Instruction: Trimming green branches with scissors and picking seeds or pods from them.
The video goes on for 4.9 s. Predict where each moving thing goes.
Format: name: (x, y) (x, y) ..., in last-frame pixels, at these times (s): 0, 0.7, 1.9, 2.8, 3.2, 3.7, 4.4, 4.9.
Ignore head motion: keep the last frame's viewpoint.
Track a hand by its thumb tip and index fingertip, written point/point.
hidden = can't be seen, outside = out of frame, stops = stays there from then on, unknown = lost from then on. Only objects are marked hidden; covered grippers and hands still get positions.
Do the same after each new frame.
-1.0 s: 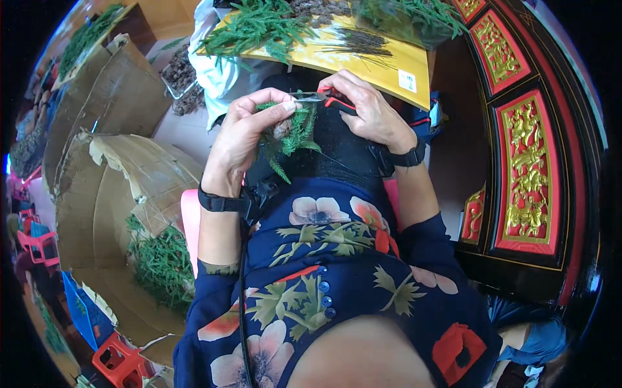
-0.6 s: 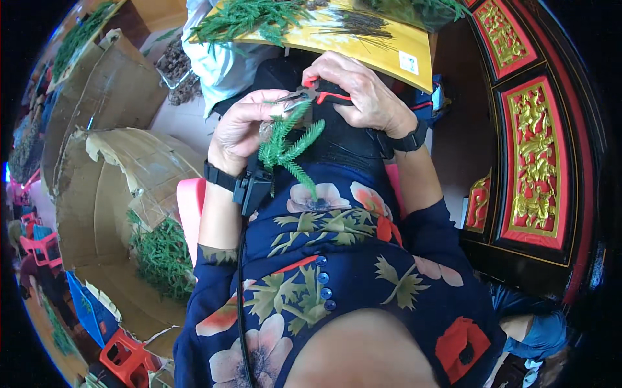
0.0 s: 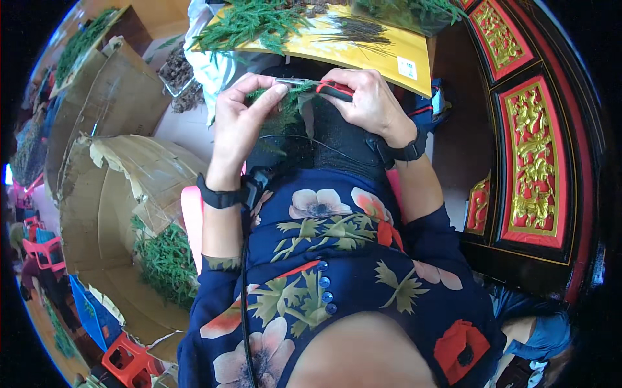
red and black handled pliers: (319, 87) (324, 96) (323, 71) (310, 66) (303, 65) (302, 55) (303, 67) (302, 73)
green sprig with small pine cone: (282, 112) (287, 148) (279, 142) (255, 89) (255, 88) (253, 89) (260, 93) (268, 102)
left hand: (285, 93)/(287, 91) (281, 107)/(297, 100) (264, 100)/(280, 98) (246, 66)/(247, 57) (247, 68)/(247, 61) (237, 67)/(239, 57) (250, 72)/(249, 62) (257, 76)/(257, 66)
right hand: (330, 99)/(325, 83) (331, 101)/(322, 85) (337, 69)/(325, 46) (312, 85)/(328, 72) (304, 86)/(322, 75) (304, 73)/(323, 66) (310, 84)/(330, 75) (311, 87)/(329, 76)

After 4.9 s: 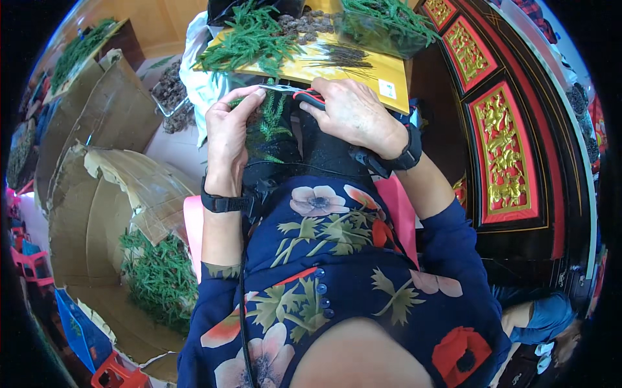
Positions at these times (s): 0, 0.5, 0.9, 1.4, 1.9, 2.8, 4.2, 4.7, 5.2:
red and black handled pliers: (299, 93) (297, 86) (286, 80) (281, 83) (283, 81) (281, 86) stops
green sprig with small pine cone: (270, 118) (271, 120) (267, 122) (255, 109) (255, 109) (259, 116) (259, 125) (258, 122) (263, 125)
left hand: (262, 94)/(261, 86) (257, 90)/(262, 88) (253, 94)/(259, 91) (242, 86)/(243, 78) (240, 86)/(241, 79) (243, 87)/(245, 80) (238, 89)/(243, 86) (243, 89)/(241, 83) (246, 93)/(245, 86)
right hand: (308, 106)/(321, 97) (309, 96)/(319, 89) (311, 72)/(312, 64) (301, 101)/(304, 94) (297, 104)/(300, 96) (298, 108)/(303, 100) (292, 100)/(303, 88) (293, 99)/(304, 86) (297, 102)/(306, 94)

